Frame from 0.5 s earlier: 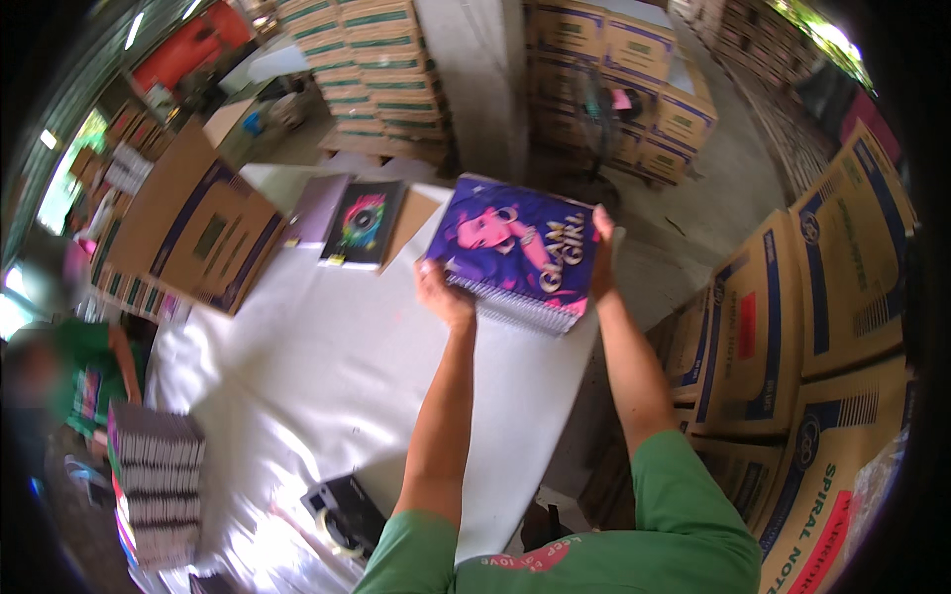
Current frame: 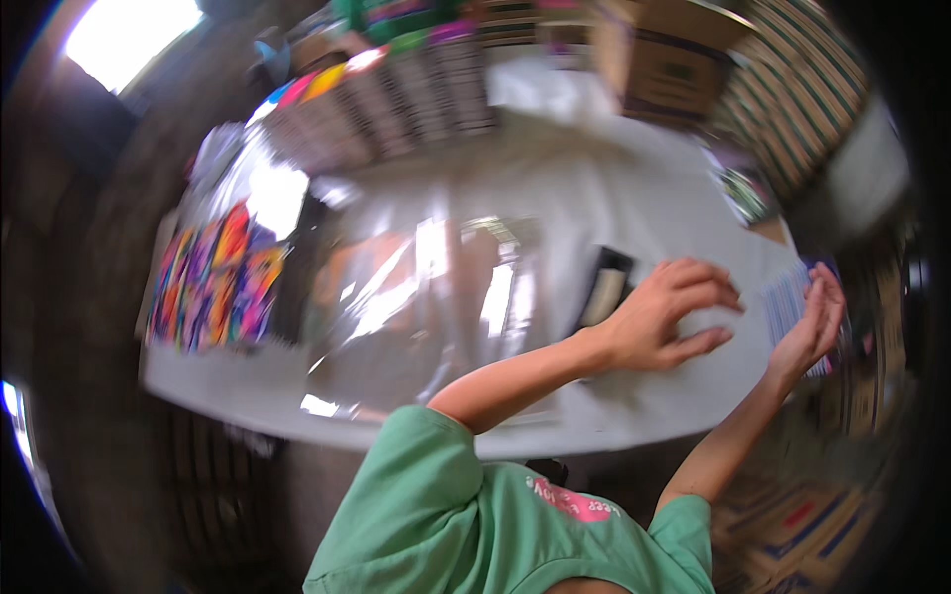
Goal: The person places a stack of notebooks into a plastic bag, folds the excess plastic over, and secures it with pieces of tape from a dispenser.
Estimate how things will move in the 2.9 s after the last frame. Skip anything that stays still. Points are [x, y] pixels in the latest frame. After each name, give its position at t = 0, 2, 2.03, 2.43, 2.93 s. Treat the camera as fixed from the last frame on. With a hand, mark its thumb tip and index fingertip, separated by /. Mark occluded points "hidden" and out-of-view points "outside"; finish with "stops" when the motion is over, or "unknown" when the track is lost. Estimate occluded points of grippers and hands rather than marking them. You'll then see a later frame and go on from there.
stack of purple Glam Girl notebooks: [799, 315] [264, 450] stops
green notebook with purple-haired girl: hidden [153, 353] [150, 376] [180, 420] [190, 413]
orange Glam Girl notebook: hidden [131, 340] [131, 340] [164, 323] [160, 340]
left hand: [711, 332]/[722, 304] [178, 434]/[186, 416] [174, 425]/[183, 408] [168, 435]/[174, 418] [183, 434]/[186, 416]
right hand: [814, 288]/[817, 273] [157, 357]/[153, 350] [151, 362]/[148, 357] [174, 344]/[170, 337] [172, 362]/[170, 347]

